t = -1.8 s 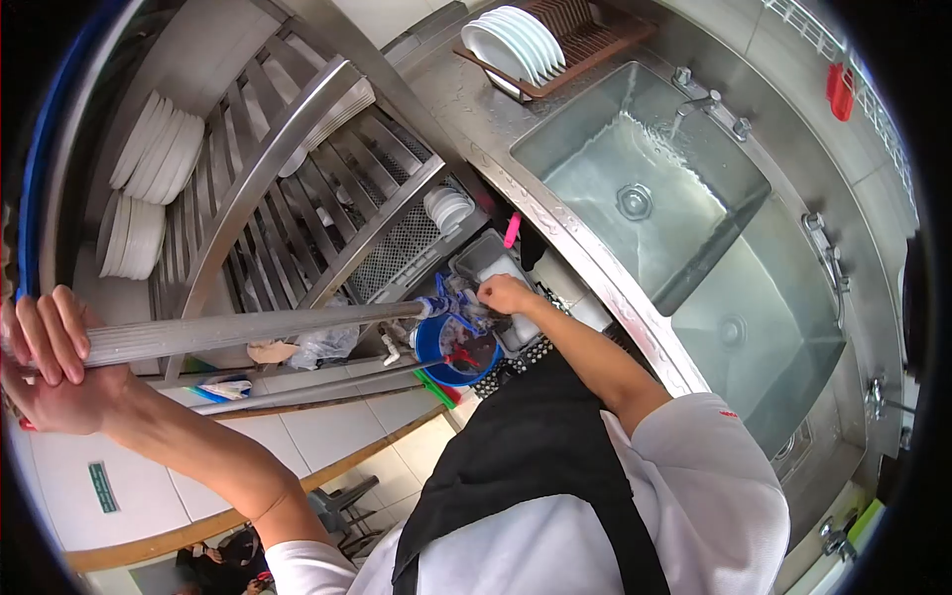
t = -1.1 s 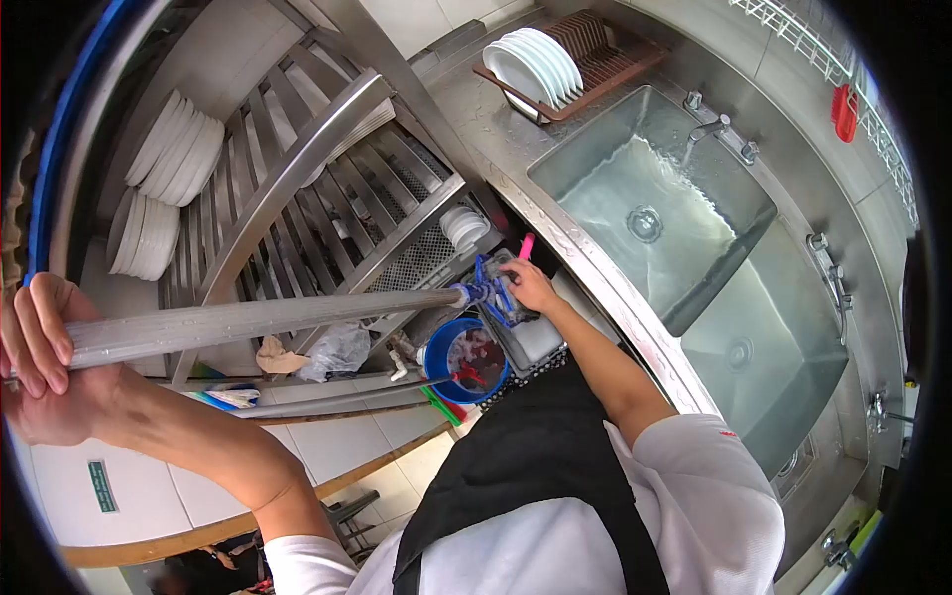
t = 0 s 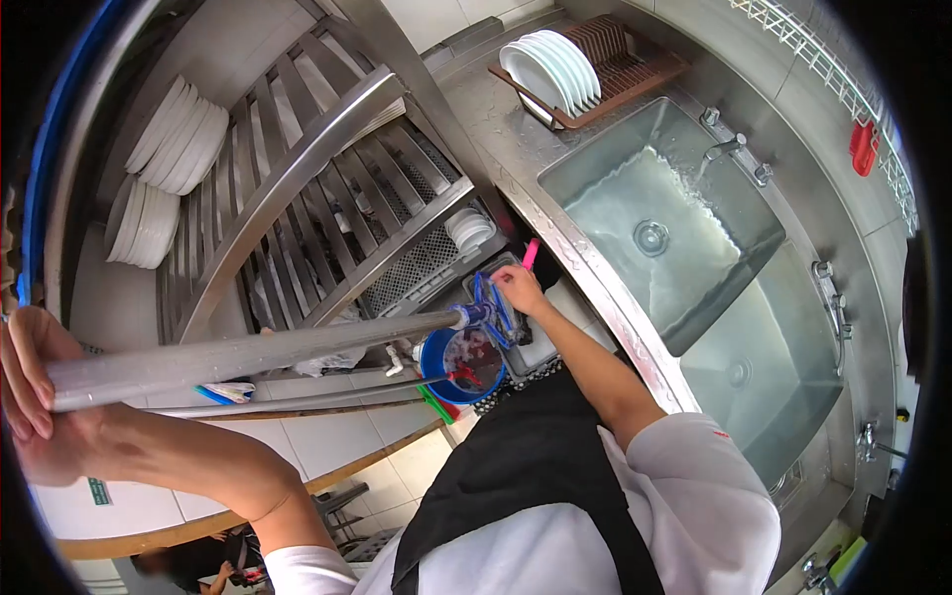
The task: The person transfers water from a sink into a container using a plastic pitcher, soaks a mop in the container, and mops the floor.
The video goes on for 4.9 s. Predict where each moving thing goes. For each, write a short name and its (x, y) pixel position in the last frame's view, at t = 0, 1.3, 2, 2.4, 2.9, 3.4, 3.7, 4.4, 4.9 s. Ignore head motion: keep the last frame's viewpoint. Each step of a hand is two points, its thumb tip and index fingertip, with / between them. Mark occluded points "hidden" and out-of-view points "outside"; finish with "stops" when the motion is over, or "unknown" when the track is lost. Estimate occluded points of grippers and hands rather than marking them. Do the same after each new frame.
mop with metal handle and blue grip: (290, 347) (407, 295) (417, 256) (447, 297) (425, 285) (441, 277) (377, 399) (618, 329) (542, 423)
right hand: (498, 282)/(498, 280) (730, 414)/(739, 409) (670, 289)/(669, 268) (695, 303)/(692, 285) (704, 435)/(702, 428) (588, 516)/(585, 514) (595, 516)/(591, 513) (712, 585)/(828, 423) (555, 520)/(579, 524)

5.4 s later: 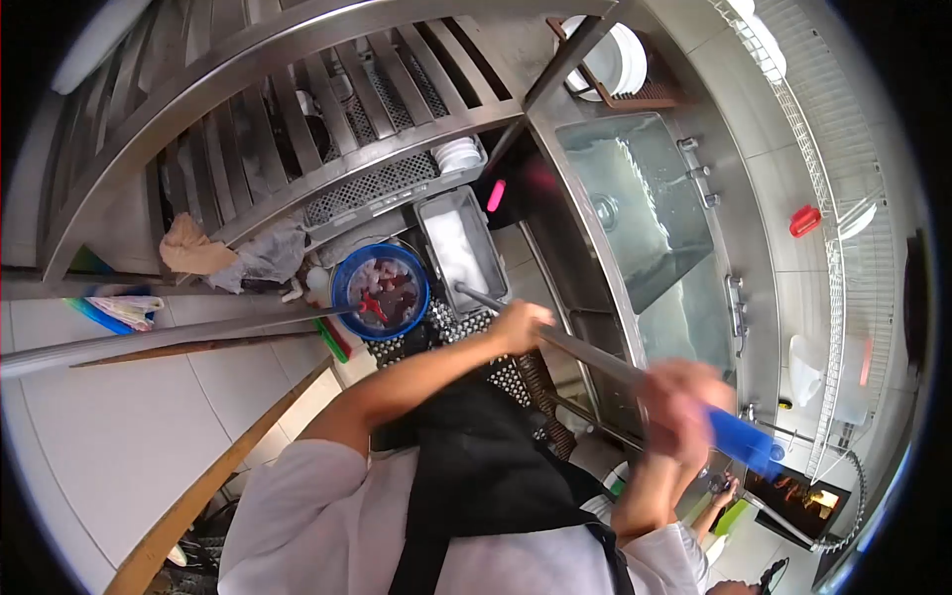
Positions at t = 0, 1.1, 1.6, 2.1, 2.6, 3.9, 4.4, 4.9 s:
mop with metal handle and blue grip: (573, 347) (527, 327) (569, 378) (608, 385) (640, 379) (556, 322) (597, 387) (545, 353)
left hand: (554, 330)/(538, 332) (513, 316)/(515, 308) (534, 333)/(526, 331) (577, 362)/(572, 358) (603, 351)/(606, 344) (534, 318)/(532, 312) (578, 365)/(566, 365) (528, 339)/(529, 331)
right hand: (710, 434)/(694, 436) (678, 418)/(668, 419) (636, 474)/(652, 465) (703, 476)/(691, 477) (784, 477)/(768, 481) (637, 357)/(637, 381) (706, 487)/(699, 478) (600, 394)/(610, 402)

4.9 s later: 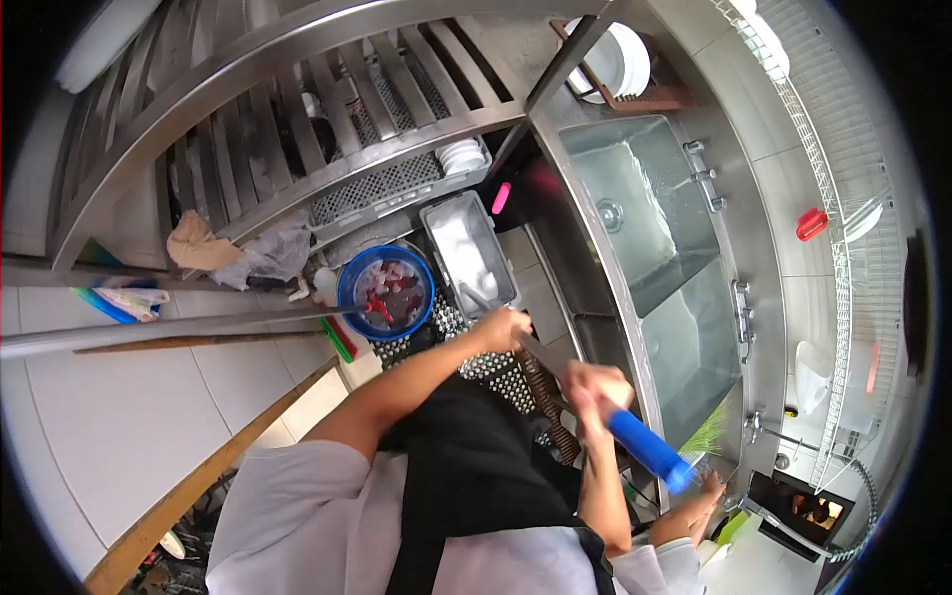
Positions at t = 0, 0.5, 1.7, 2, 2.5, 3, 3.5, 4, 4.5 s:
mop with metal handle and blue grip: (543, 354) (584, 318) (563, 359) (600, 367) (560, 314) (582, 152) (689, 199) (474, 192) (706, 212)
left hand: (528, 340)/(530, 333) (742, 436)/(755, 410) (546, 341)/(537, 339) (566, 348)/(568, 343) (545, 314)/(544, 310) (597, 174)/(576, 187) (753, 122)/(718, 144) (531, 244)/(516, 253) (755, 152)/(723, 165)
right hand: (593, 394)/(604, 402) (826, 477)/(793, 499) (627, 416)/(632, 426) (689, 428)/(675, 429) (642, 335)/(632, 349) (644, 294)/(684, 251) (552, 392)/(549, 390) (576, 388)/(570, 388) (563, 391)/(558, 391)

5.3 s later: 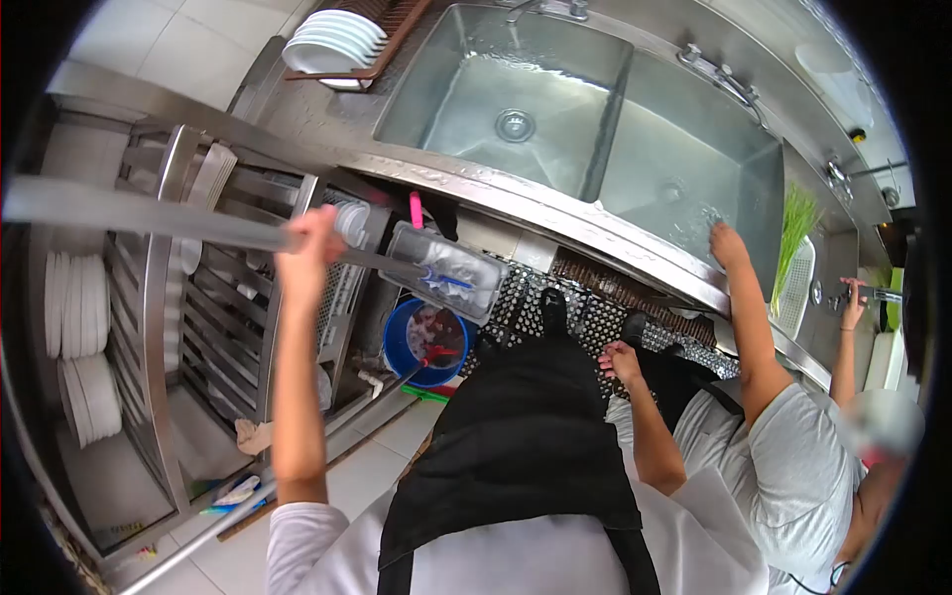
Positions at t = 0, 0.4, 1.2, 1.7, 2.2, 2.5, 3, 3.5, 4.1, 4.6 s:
mop with metal handle and blue grip: (268, 237) (261, 256) (252, 307) (333, 246) (281, 286) (306, 251) (292, 263) (308, 214) (271, 201) (298, 268)
left hand: (331, 210)/(332, 243) (293, 224)/(306, 259) (156, 266)/(175, 314) (402, 234)/(400, 257) (178, 245)/(199, 292) (370, 230)/(373, 253) (234, 217)/(250, 237) (344, 191)/(349, 216) (306, 163)/(308, 208) (393, 234)/(391, 242)
right hand: (608, 347)/(604, 349) (592, 326)/(589, 326) (599, 330)/(596, 331) (627, 343)/(622, 341) (604, 337)/(601, 340) (614, 315)/(610, 315) (577, 312)/(576, 314) (567, 309)/(567, 312) (213, 94)/(260, 82) (44, 245)/(99, 250)

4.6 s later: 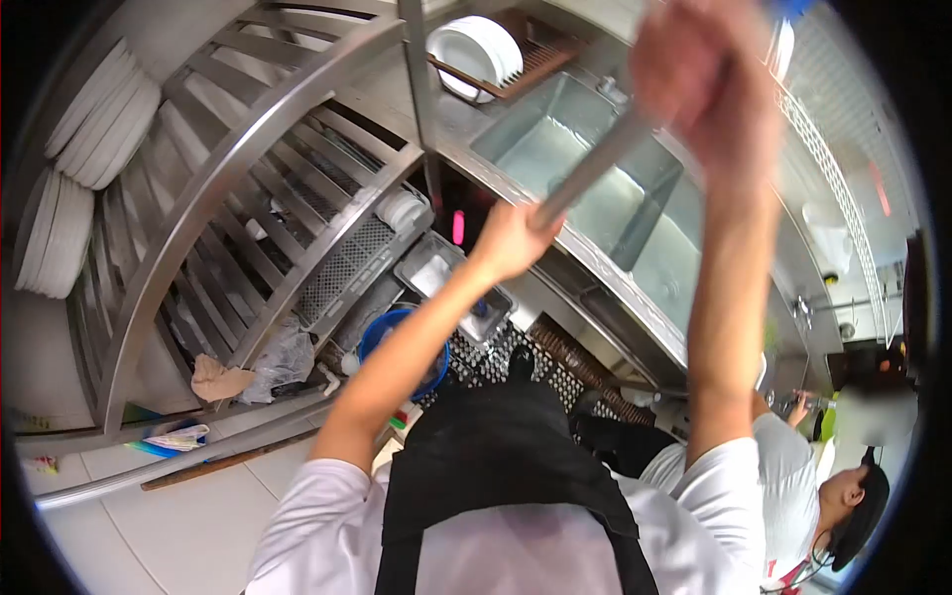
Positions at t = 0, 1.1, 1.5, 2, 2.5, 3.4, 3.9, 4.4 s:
mop with metal handle and blue grip: (565, 196) (586, 366) (598, 335) (604, 342) (547, 324) (570, 341) (564, 319) (455, 176)
left hand: (561, 221)/(541, 228) (571, 360)/(565, 354) (567, 330)/(562, 330) (556, 340)/(565, 338) (525, 323)/(521, 321) (552, 342)/(537, 341) (534, 323)/(532, 316) (497, 204)/(476, 230)
right hand: (677, 23)/(665, 75) (648, 388)/(638, 401) (663, 330)/(667, 349) (723, 361)/(724, 377) (598, 325)/(614, 354) (674, 387)/(670, 413) (685, 303)/(678, 352) (591, 257)/(589, 240)

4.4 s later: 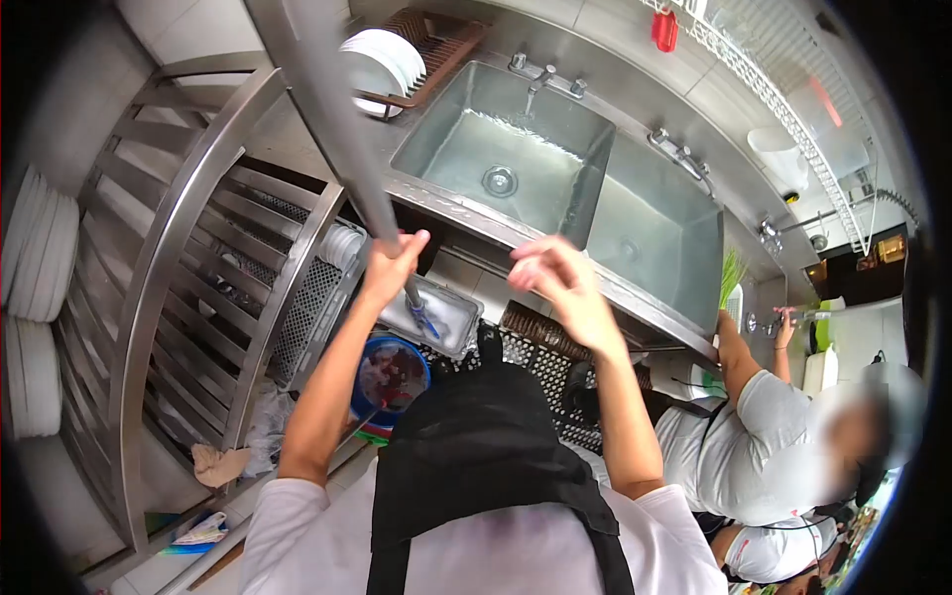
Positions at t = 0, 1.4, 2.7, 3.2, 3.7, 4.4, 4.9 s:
mop with metal handle and blue grip: (375, 216) (334, 269) (322, 283) stops
left hand: (425, 233)/(411, 264) (237, 55)/(302, 188) (174, 107)/(260, 225) (171, 107)/(260, 220) (182, 103)/(274, 207) (216, 95)/(292, 205) (202, 112)/(287, 216)
right hand: (531, 274)/(525, 254) (456, 308)/(440, 283) (432, 306)/(421, 295) (438, 308)/(438, 300) (432, 307)/(421, 305) (430, 303)/(422, 304) (436, 311)/(433, 309)

